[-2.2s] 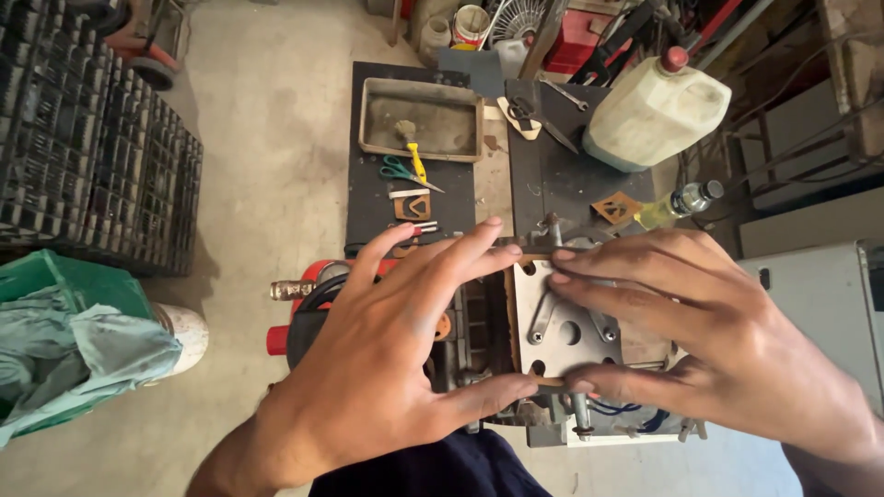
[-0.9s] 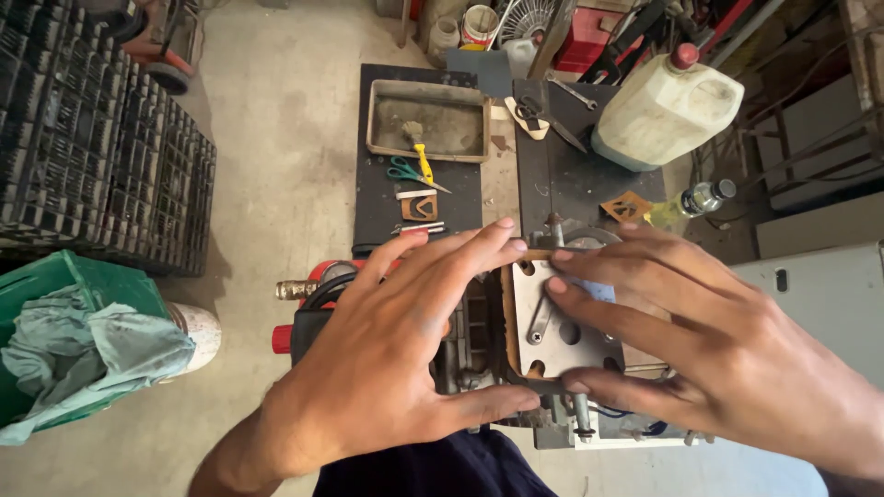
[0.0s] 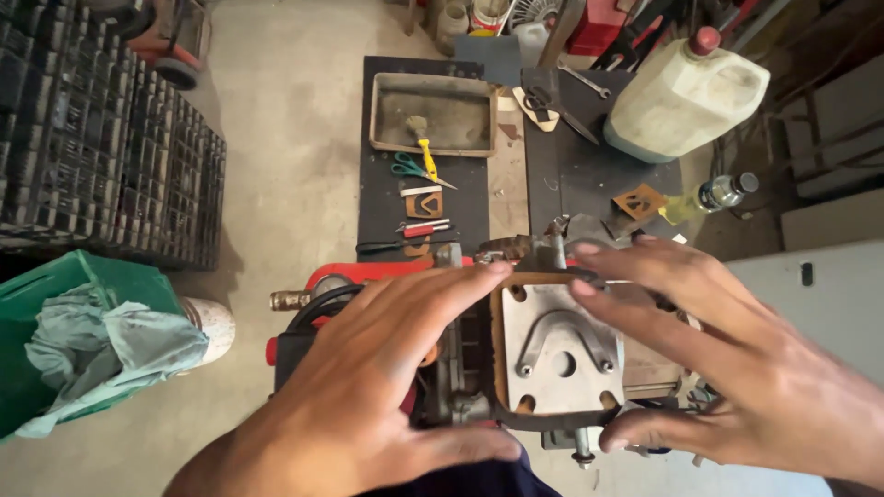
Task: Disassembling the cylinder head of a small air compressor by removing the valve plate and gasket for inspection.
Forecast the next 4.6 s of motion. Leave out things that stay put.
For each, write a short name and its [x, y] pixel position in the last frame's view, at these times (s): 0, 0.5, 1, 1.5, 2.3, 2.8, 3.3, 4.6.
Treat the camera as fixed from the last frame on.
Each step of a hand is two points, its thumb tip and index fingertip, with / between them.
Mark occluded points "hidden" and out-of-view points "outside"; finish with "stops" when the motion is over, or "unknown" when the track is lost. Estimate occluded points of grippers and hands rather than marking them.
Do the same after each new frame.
left hand: [508, 453]/[498, 265] [492, 409]/[500, 271] [495, 394]/[506, 266] [496, 391]/[500, 257] [518, 415]/[524, 305] [520, 415]/[520, 331] [515, 407]/[517, 335] [488, 394]/[518, 344]
right hand: [603, 452]/[586, 292] [630, 417]/[604, 302] [634, 396]/[596, 307] [661, 381]/[584, 313] [615, 415]/[578, 324] [606, 393]/[562, 336] [628, 411]/[579, 318] [639, 418]/[577, 326]

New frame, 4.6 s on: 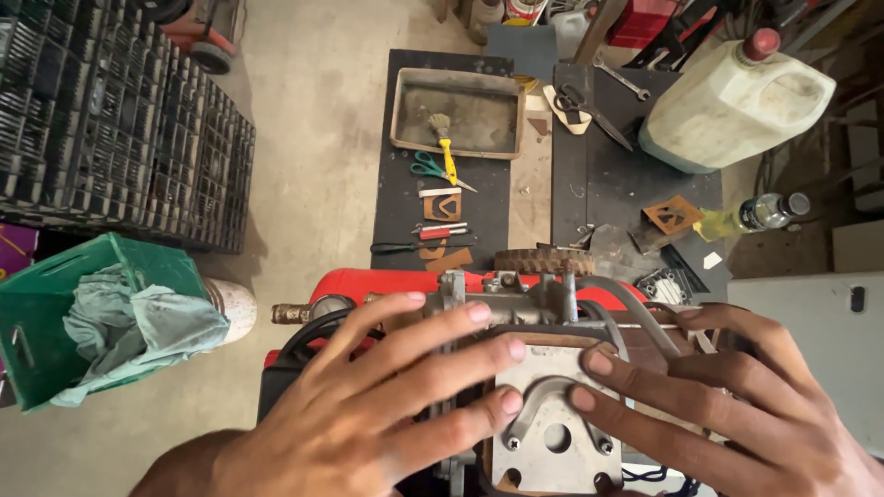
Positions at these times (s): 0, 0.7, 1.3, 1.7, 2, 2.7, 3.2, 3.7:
left hand: [466, 478]/[511, 407] outside/[506, 425] outside/[509, 423] outside/[513, 426] outside/[513, 421] outside/[511, 422] outside/[511, 422] outside/[504, 422]
right hand: outside/[580, 386] outside/[584, 406] outside/[579, 426] outside/[564, 438] outside/[559, 421] outside/[562, 428] outside/[627, 427] outside/[628, 426]

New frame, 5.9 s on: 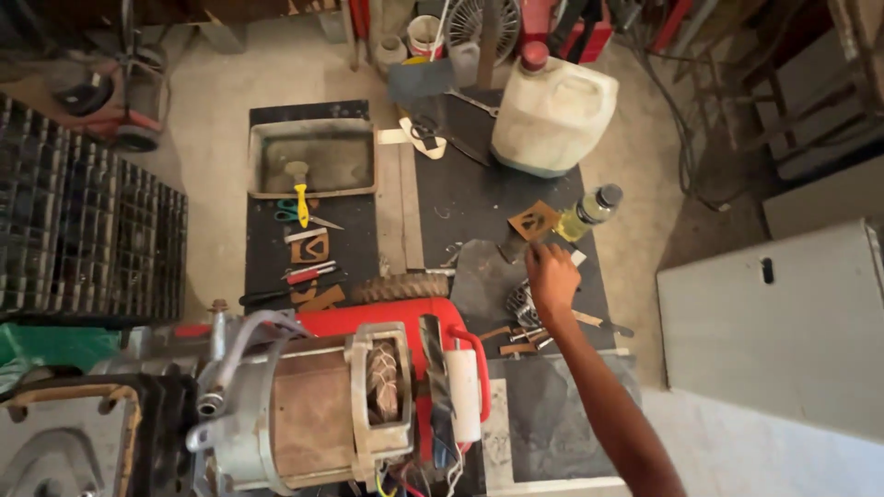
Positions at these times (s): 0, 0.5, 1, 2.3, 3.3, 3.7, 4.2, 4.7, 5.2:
brown paper gasket with cut-outs: [535, 221] [525, 183] [398, 429] hidden outside outside outside [97, 496] outside
right hand: [534, 255]/[534, 252] [538, 199]/[537, 201] outside/[471, 444] unknown

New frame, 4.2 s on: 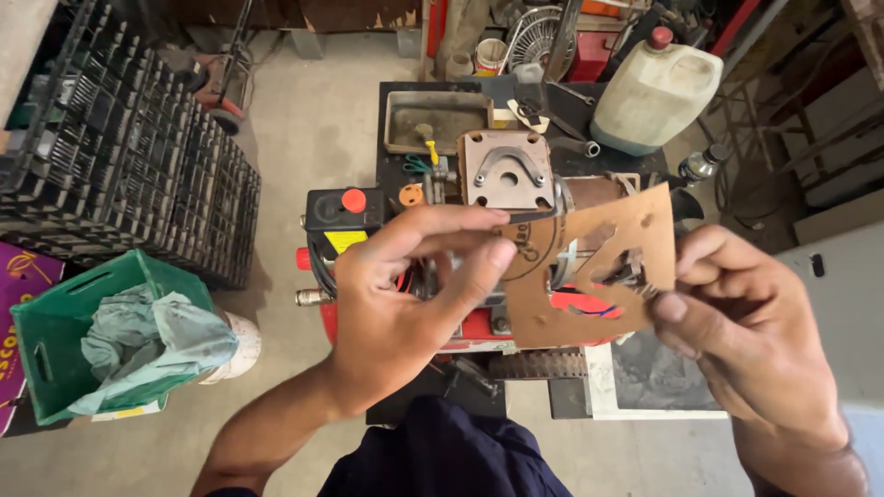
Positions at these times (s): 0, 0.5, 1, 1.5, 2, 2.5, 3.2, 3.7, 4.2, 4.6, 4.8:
brown paper gasket with cut-outs: [590, 269] [558, 167] [497, 165] [504, 182] [506, 186] [503, 181] [503, 169] [503, 168] [498, 145] [502, 157] [499, 143]
left hand: [500, 251]/[500, 219] [431, 179]/[428, 152] [464, 199]/[461, 155] [447, 192]/[463, 176] [455, 185]/[469, 164] [465, 200]/[458, 164] [471, 195]/[466, 167] [467, 236]/[472, 141] [463, 182]/[484, 109] [467, 190]/[481, 121] [466, 188]/[482, 106]
right hand: [667, 299]/[691, 282] [619, 225]/[627, 223] [558, 228]/[534, 219] [561, 233]/[550, 210] [576, 244]/[558, 212] [549, 224]/[558, 206] [542, 233]/[537, 195] [562, 168]/[527, 180] [528, 193]/[498, 110] [535, 231]/[503, 126] [539, 205]/[488, 121]

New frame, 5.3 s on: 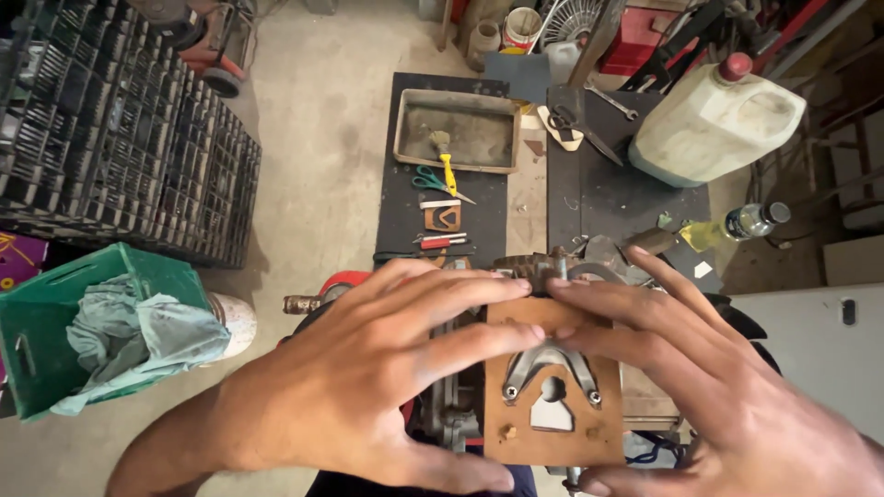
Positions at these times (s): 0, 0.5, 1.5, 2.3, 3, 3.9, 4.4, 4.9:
left hand: [496, 489]/[538, 328] [498, 482]/[520, 284] [512, 496]/[523, 375] [511, 483]/[516, 408] [492, 429]/[502, 401] [529, 469]/[527, 402] [531, 450]/[521, 405] [530, 472]/[525, 405]
right hand: [589, 482]/[559, 332] [596, 487]/[574, 350] [596, 474]/[575, 349] [635, 446]/[603, 416] [640, 436]/[591, 412] [624, 461]/[605, 392] [639, 459]/[615, 403] [628, 444]/[615, 405]

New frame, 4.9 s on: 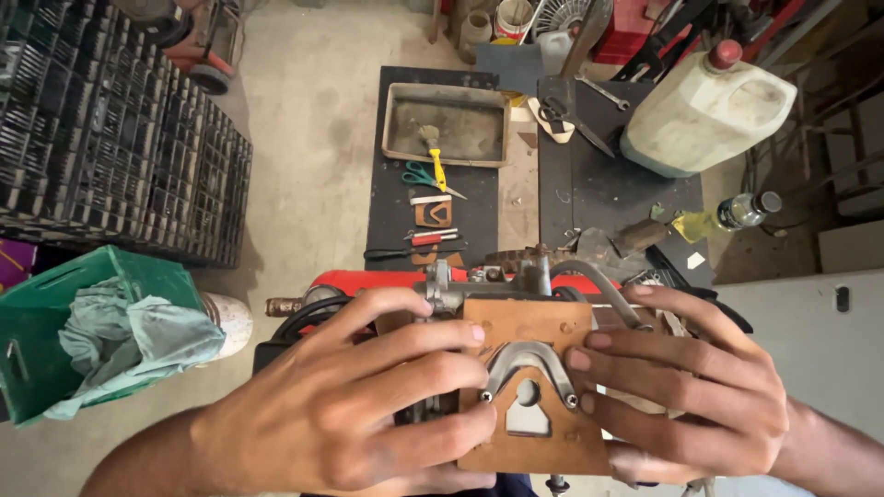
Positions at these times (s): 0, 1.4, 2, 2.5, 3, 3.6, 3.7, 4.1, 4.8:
left hand: [496, 484]/[492, 415] [487, 486]/[485, 415] outside/[503, 339] [503, 396]/[501, 358] [525, 335]/[522, 332] [505, 333]/[485, 352] [507, 330]/[484, 356] [515, 350]/[522, 331] [517, 362]/[510, 347]
right hand: [603, 448]/[590, 408] [605, 437]/[590, 405] outside/[575, 360] [600, 411]/[566, 331] [536, 344]/[517, 297] [542, 342]/[524, 298] [543, 340]/[525, 298] [543, 339]/[512, 288] [549, 336]/[539, 298]

